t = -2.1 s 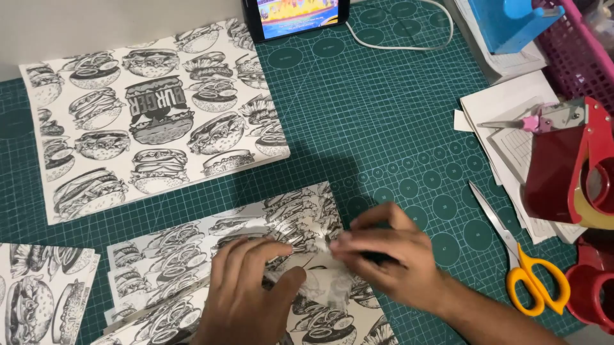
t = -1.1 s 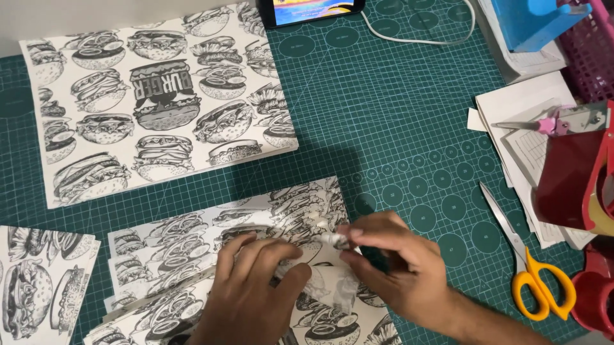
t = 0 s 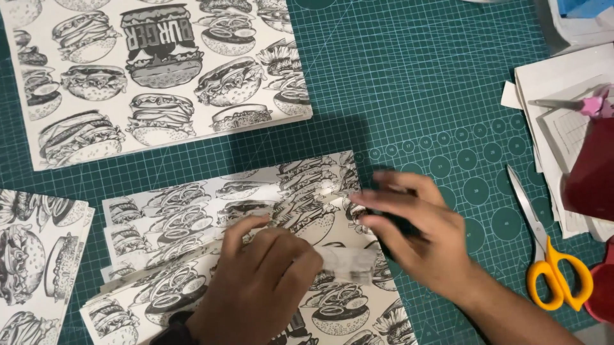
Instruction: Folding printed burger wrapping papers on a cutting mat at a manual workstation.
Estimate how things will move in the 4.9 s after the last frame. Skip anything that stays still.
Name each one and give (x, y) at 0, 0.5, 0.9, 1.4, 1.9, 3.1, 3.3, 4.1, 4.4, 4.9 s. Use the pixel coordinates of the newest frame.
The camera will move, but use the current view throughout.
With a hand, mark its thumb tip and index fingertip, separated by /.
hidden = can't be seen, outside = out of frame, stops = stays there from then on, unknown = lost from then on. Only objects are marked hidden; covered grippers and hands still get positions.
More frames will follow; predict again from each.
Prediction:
thick stack of burger-print papers: (264, 307) (267, 307) (266, 306) (270, 300) (281, 288) (274, 295) stops
left hand: (322, 260)/(316, 262) (315, 253)/(316, 260) (328, 263)/(315, 251) (315, 248)/(318, 246) (321, 268)/(316, 251) (317, 262)/(315, 246) (305, 255)/(317, 244) (320, 268)/(315, 250) (307, 256)/(313, 250) (307, 258)/(311, 255)
right hand: (366, 226)/(363, 200) (371, 220)/(375, 197) (375, 245)/(394, 217) (365, 245)/(378, 218) (355, 240)/(359, 219) (377, 240)/(386, 221) (355, 222)/(361, 194) (360, 231)/(363, 211) (360, 220)/(362, 197) (359, 221)/(370, 196)

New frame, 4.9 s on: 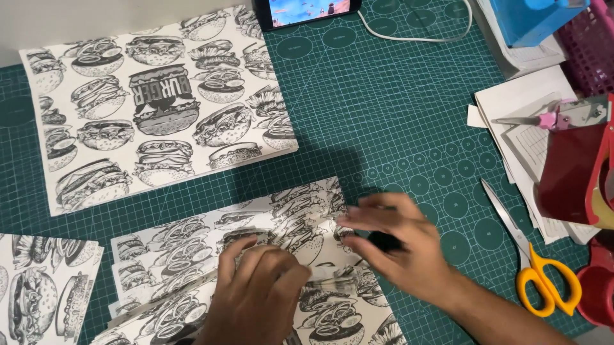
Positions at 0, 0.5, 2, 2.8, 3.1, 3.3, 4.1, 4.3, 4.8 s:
left hand: (302, 279)/(305, 275) (305, 275)/(307, 273) (316, 293)/(309, 264) (303, 268)/(310, 271) (307, 271)/(309, 272) (303, 276)/(309, 275) (310, 273)/(311, 273) (311, 271)/(310, 272) (302, 271)/(304, 270)
right hand: (347, 239)/(352, 215) (358, 238)/(354, 218) (346, 261)/(348, 239) (342, 246)/(340, 222) (357, 261)/(361, 239) (346, 238)/(347, 216) (353, 249)/(358, 214) (352, 250)/(363, 221) (360, 244)/(366, 223)

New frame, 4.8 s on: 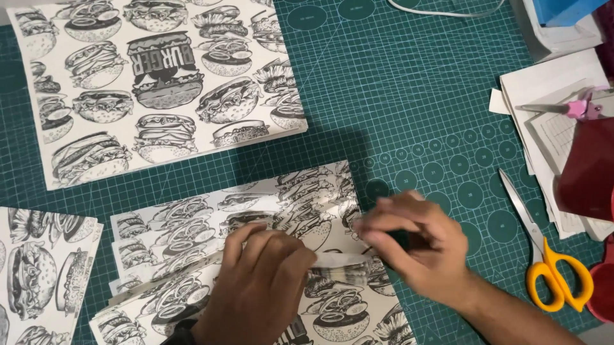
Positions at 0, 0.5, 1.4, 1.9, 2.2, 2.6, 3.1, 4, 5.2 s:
thick stack of burger-print papers: (271, 310) (270, 312) (270, 310) (270, 311) (272, 310) (272, 308) (280, 302) (280, 303) (273, 306)
left hand: (308, 258)/(311, 256) (314, 261)/(311, 263) (318, 267)/(315, 256) (314, 259)/(310, 258) (315, 264)/(313, 252) (308, 263)/(313, 259) (315, 261)/(314, 261) (303, 261)/(311, 258) (314, 262)/(314, 261)
right hand: (370, 233)/(379, 211) (370, 232)/(369, 218) (372, 241)/(380, 223) (376, 238)/(384, 223) (354, 239)/(361, 214) (353, 238)/(356, 208) (349, 236)/(352, 211) (353, 232)/(354, 206) (355, 233)/(355, 214)

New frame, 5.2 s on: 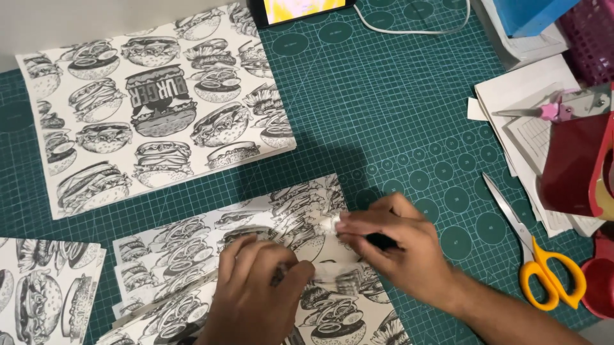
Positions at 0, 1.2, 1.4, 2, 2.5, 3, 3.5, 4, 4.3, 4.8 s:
left hand: (308, 274)/(308, 272) (310, 277)/(308, 262) (300, 275)/(304, 267) (303, 266)/(306, 276) (301, 269)/(308, 273) (296, 276)/(300, 282) (303, 281)/(298, 279) (300, 273)/(297, 275) (310, 277)/(307, 261) (309, 281)/(311, 266)
right hand: (347, 242)/(344, 224) (353, 259)/(358, 234) (343, 239)/(344, 214) (344, 238)/(342, 223) (346, 239)/(345, 215) (348, 237)/(347, 209) (350, 235)/(353, 211) (350, 239)/(351, 218) (348, 256)/(350, 234) (347, 249)/(345, 227)

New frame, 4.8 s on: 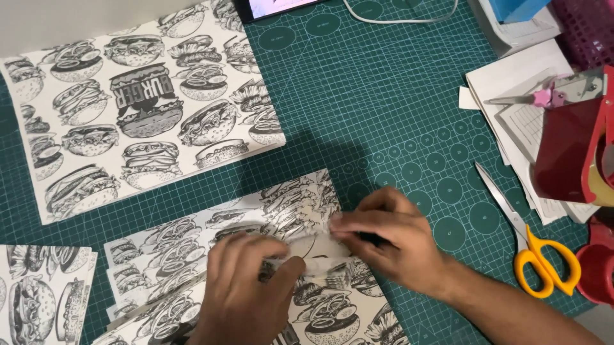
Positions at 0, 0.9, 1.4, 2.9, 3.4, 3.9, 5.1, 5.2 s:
thick stack of burger-print papers: (264, 317) (265, 318) (268, 328) (281, 315) (270, 328) (269, 343) (263, 320) (264, 317)
thin stack of burger-print papers: (42, 296) (42, 296) (42, 296) (9, 334) outside outside hidden hidden
left hand: (303, 276)/(305, 261) (293, 265)/(291, 271) (298, 275)/(306, 269) outside unknown
right hand: (340, 243)/(337, 221) (354, 297)/(342, 224) (343, 288)/(352, 283) (354, 254)/(402, 256) (346, 269)/(389, 274) (340, 283)/(364, 293) (362, 257)/(364, 259) (364, 256)/(354, 250)

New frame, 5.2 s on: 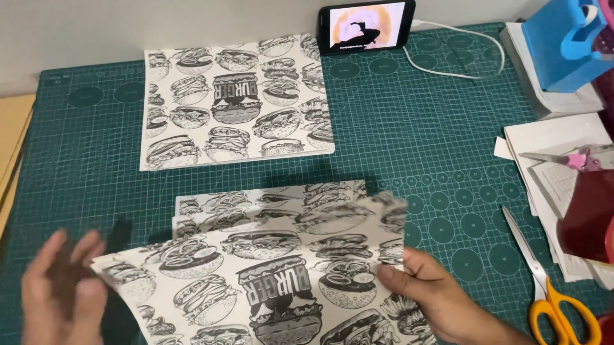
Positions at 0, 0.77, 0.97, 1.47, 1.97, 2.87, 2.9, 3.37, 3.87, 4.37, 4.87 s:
thick stack of burger-print papers: (280, 299) (288, 251) (272, 278) (280, 338) (279, 321) (263, 319) (263, 317) (238, 119) (241, 83) (241, 96) (241, 96)
right hand: (380, 267)/(371, 262) (442, 271)/(418, 226) (432, 304)/(424, 276) (462, 326)/(427, 279) (411, 329)/(420, 269) (452, 294)/(424, 262) (451, 293)/(424, 261) (342, 101)/(342, 73) (303, 62)/(316, 48) (300, 81)/(299, 71) (298, 82)/(296, 73)

